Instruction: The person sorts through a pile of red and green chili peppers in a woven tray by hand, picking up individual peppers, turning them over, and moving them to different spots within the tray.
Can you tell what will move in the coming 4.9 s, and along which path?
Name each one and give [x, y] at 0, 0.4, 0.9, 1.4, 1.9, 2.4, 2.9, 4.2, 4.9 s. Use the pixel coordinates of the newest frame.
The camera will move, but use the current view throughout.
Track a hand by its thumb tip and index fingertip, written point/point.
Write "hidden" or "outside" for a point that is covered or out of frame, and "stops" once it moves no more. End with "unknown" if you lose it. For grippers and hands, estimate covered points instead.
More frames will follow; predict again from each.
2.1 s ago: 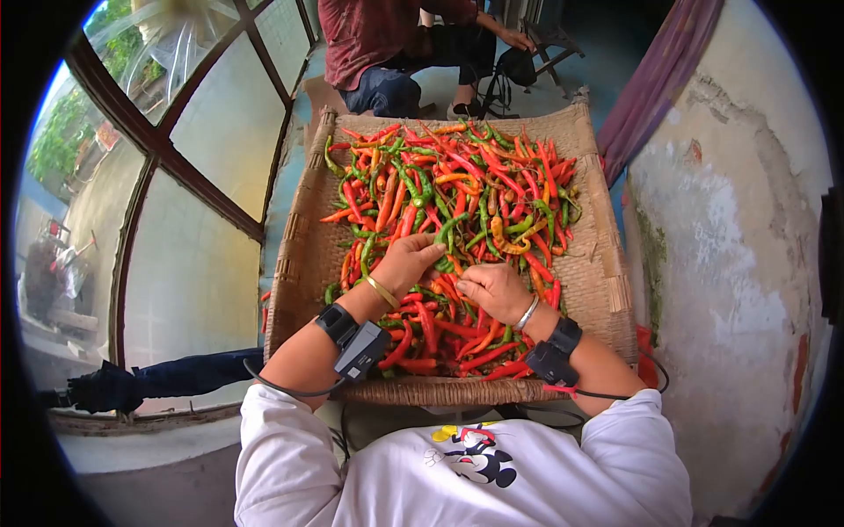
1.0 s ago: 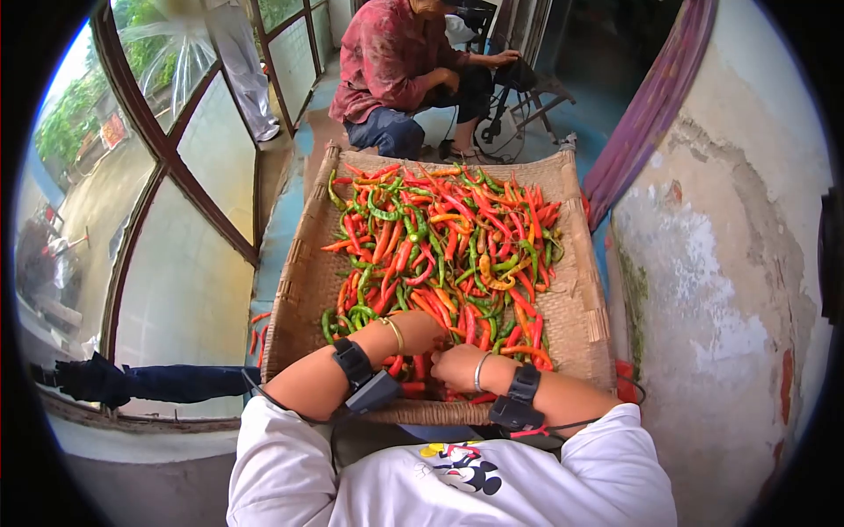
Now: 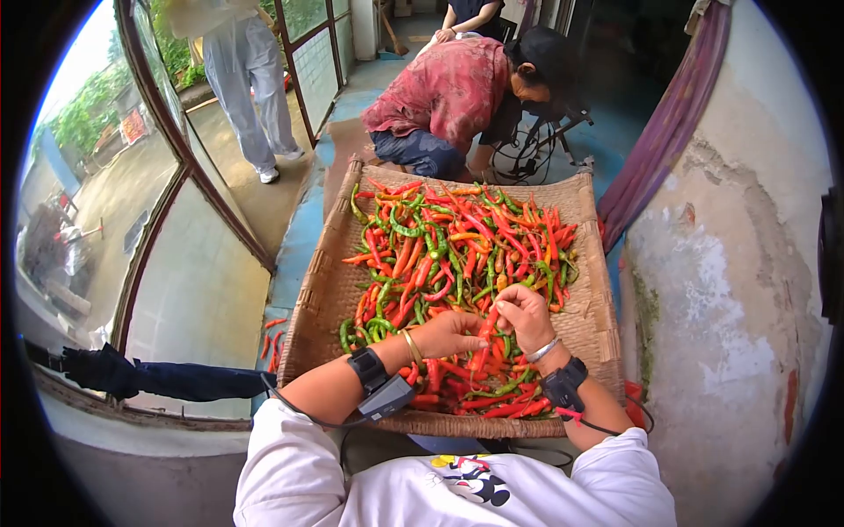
red chili: [488, 327] [479, 296] [460, 283] [476, 231] hidden hidden hidden hidden hidden
long orange chili: hidden [491, 369] [491, 369] [491, 369] [498, 362] [503, 340] [497, 347] hidden hidden
handful of orange and red chilies: hidden hidden hidden hidden hidden hidden [511, 289] [511, 289] [513, 251]
left hand: [487, 342]/[490, 338] [483, 318]/[481, 323] [463, 303]/[464, 307] [450, 297]/[452, 292] [483, 325]/[484, 317] [489, 355]/[485, 349] [463, 314]/[460, 309] [472, 380]/[476, 374] [468, 388]/[468, 377]
right hand: [496, 304]/[496, 305] [496, 298]/[482, 305] [470, 340]/[474, 351] [500, 273]/[505, 267] [509, 358]/[506, 346] [516, 320]/[506, 329] [528, 313]/[524, 320] [533, 338]/[536, 330] [491, 265]/[502, 235]

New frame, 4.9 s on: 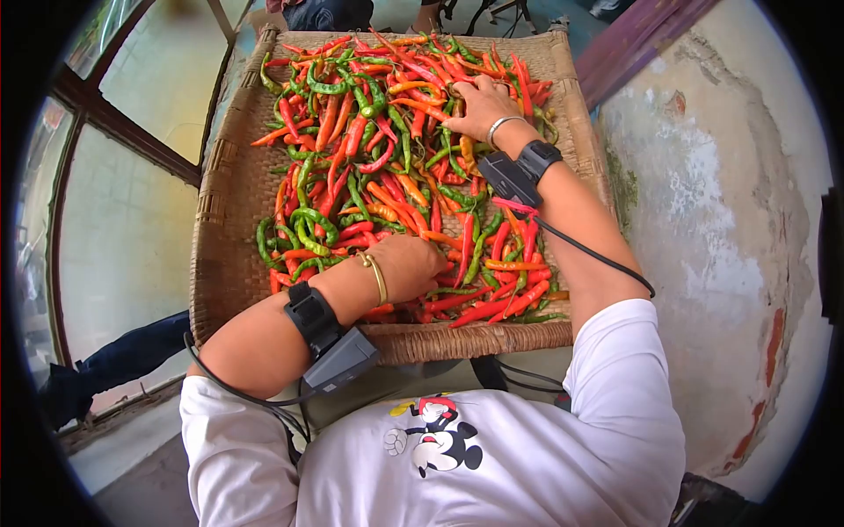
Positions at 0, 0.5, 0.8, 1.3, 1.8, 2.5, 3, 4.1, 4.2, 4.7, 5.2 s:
handful of orange and red chilies: [475, 105] [465, 100] [466, 102] [472, 189] [489, 258] [489, 258] [489, 258] hidden hidden hidden hidden
handful of red chilies: hidden hidden hidden [517, 91] [517, 91] [511, 76] [520, 77] [514, 190] [511, 188] [504, 206] [504, 206]
handful of green and red chilies: hidden hidden hidden hidden [340, 101] [340, 101] [340, 101] [364, 94] [363, 95] [352, 80] [351, 80]
left hand: [431, 290]/[429, 274] [431, 291]/[430, 276] [430, 293]/[433, 276] [427, 285]/[431, 268] [414, 282]/[415, 266] [424, 279]/[424, 263] [422, 279]/[428, 260] [417, 125]/[376, 71] [415, 118]/[371, 70] [395, 103]/[355, 63] [382, 108]/[363, 65]
right hand: [447, 122]/[460, 85] [439, 126]/[453, 88] [454, 125]/[456, 92] [488, 201]/[465, 162] [499, 109]/[520, 77] [491, 103]/[504, 64] [508, 102]/[512, 65] [499, 204]/[500, 174] [503, 191]/[505, 169] [507, 175]/[508, 165] [505, 175]/[506, 167]

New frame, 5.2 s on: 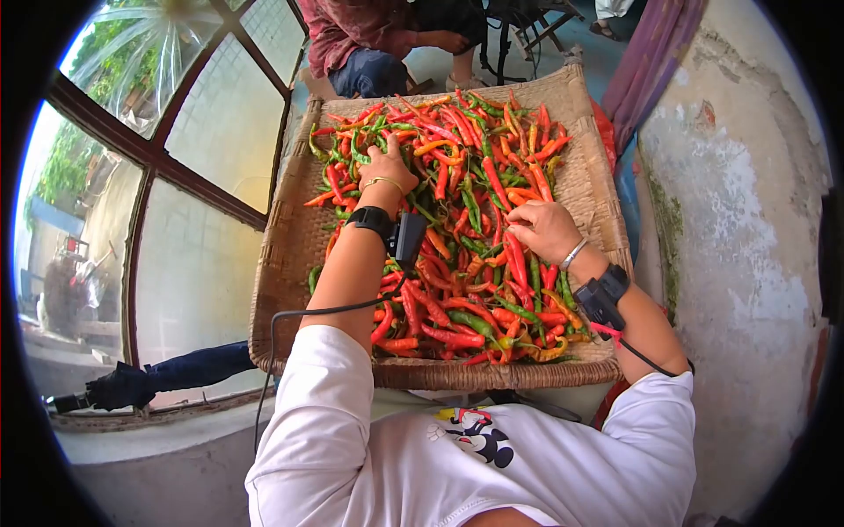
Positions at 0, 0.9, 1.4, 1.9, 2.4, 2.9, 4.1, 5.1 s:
handful of green and red chilies: [380, 152] [434, 309] [454, 334] [454, 334] [454, 334] hidden hidden hidden
handful of red and orange chilies: hidden [426, 160] [444, 149] [438, 150] [429, 149] [395, 327] [406, 311] hidden
handful of mixed chilies: hidden hidden hidden hidden hidden [355, 173] [347, 140] [360, 274]
left hand: [409, 174]/[389, 136] [440, 336]/[471, 280] [494, 178]/[454, 138] [466, 164]/[442, 158] [446, 164]/[431, 158] [399, 341]/[402, 313] [381, 147]/[348, 127] [399, 270]/[391, 248]

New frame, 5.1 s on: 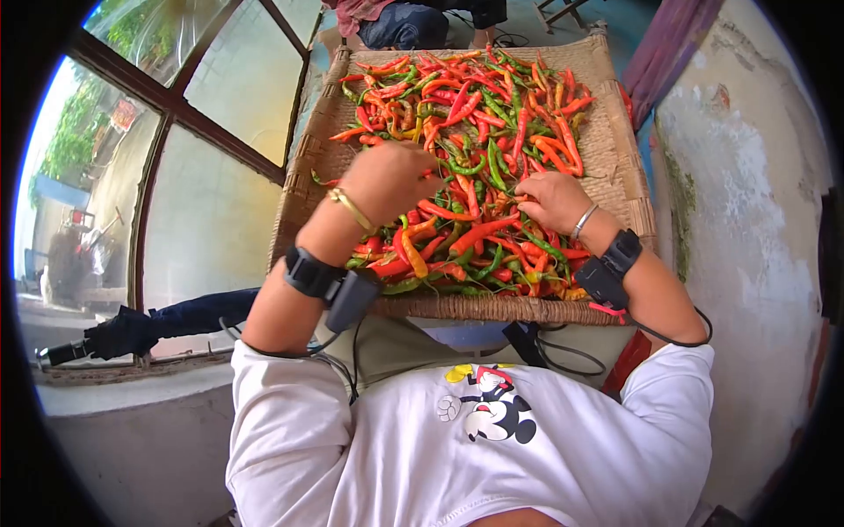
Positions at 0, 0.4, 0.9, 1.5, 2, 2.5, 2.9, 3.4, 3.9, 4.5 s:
handful of mixed chilies: [393, 200] [367, 194] [367, 194] hidden hidden hidden hidden hidden hidden hidden
short yellow-green chili: hidden hidden hidden hidden hidden [493, 202] [493, 203] [498, 208] [491, 173] [491, 186]
left hand: [438, 188]/[430, 170] [467, 238]/[466, 232] [457, 238]/[455, 232] [399, 126]/[397, 126] [401, 135]/[404, 129] [470, 210]/[465, 193] [470, 213]/[477, 194] [498, 230]/[479, 205] [481, 173]/[488, 168] [479, 170]/[482, 161]
right hand: [523, 203]/[523, 193] [510, 241]/[512, 228] [537, 222]/[538, 212] [511, 163]/[512, 165] [508, 186]/[511, 187] [505, 186]/[498, 174] [500, 193]/[485, 176] [505, 177]/[499, 186] [529, 158]/[517, 158] [502, 188]/[495, 198]

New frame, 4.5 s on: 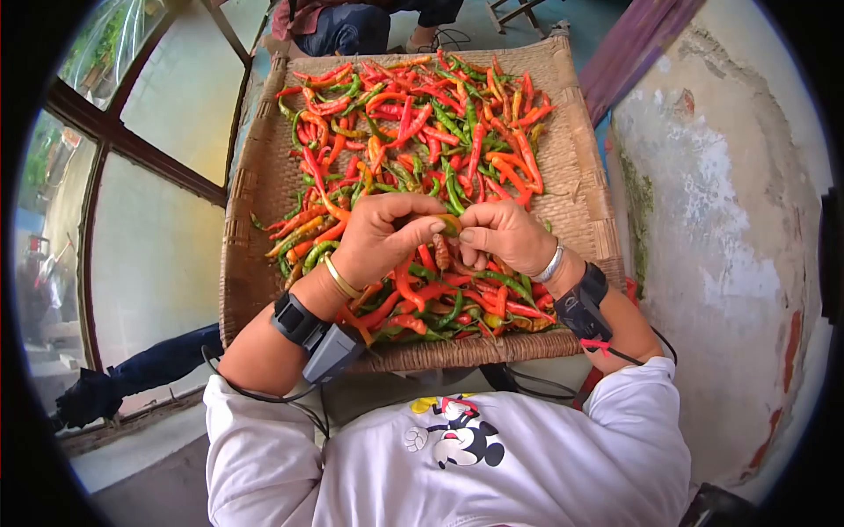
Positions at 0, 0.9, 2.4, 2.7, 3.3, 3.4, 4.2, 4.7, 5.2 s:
short yellow-green chili: [447, 224] [525, 118] [525, 118] [525, 118] hidden hidden hidden hidden hidden
small wrinkled orange chili: [440, 250] [456, 236] [451, 238] [455, 235] hidden hidden hidden hidden hidden
thick green chili: hidden hidden hidden [451, 122] [464, 202] [463, 204] hidden hidden hidden
long red chili: hidden hidden [466, 161] [466, 161] [450, 260] [452, 263] [454, 229] [484, 161] hidden
left hand: [435, 216]/[439, 202] [443, 249]/[446, 238] [436, 250]/[438, 242] [435, 252]/[436, 239] [449, 239]/[455, 216] [453, 243]/[459, 229] [452, 253]/[449, 222] [418, 192]/[422, 196] [396, 244]/[391, 232]
right hand: [461, 232]/[454, 241] [517, 173]/[528, 156] [471, 125]/[484, 122] [455, 132]/[471, 126] [465, 207]/[461, 210] [461, 213]/[455, 214] [474, 201]/[458, 208] [537, 141]/[519, 143] [458, 208]/[449, 208]

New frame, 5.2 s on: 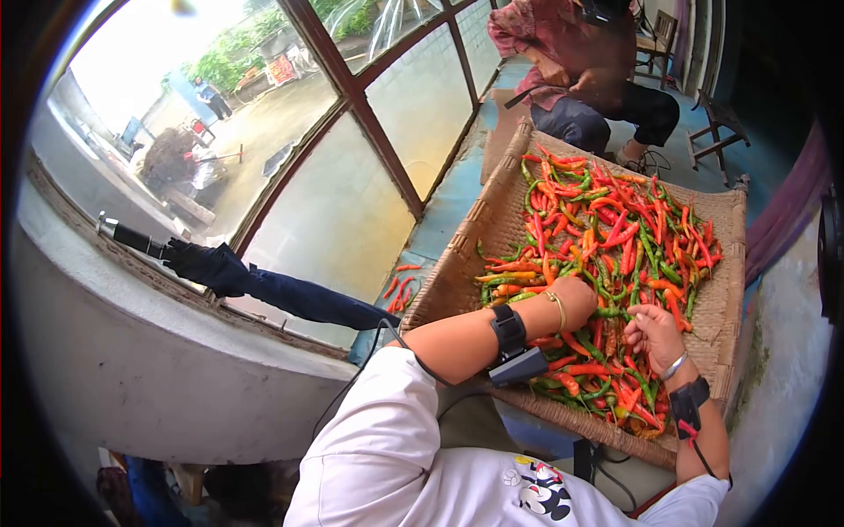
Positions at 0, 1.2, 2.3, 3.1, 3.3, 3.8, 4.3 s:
slender green chili: [611, 312] [637, 323] [643, 316] hidden hidden hidden hidden
left hand: [581, 321]/[580, 311] [622, 341]/[616, 337] [625, 331]/[623, 326] [625, 321]/[625, 305] [624, 362]/[624, 353] [593, 366]/[601, 356] [623, 327]/[627, 311]
right hand: [640, 313]/[631, 311] [658, 303]/[651, 308] [670, 288]/[661, 307] [723, 276]/[716, 263] [655, 318]/[654, 298] [615, 378]/[620, 367] [626, 357]/[624, 349]

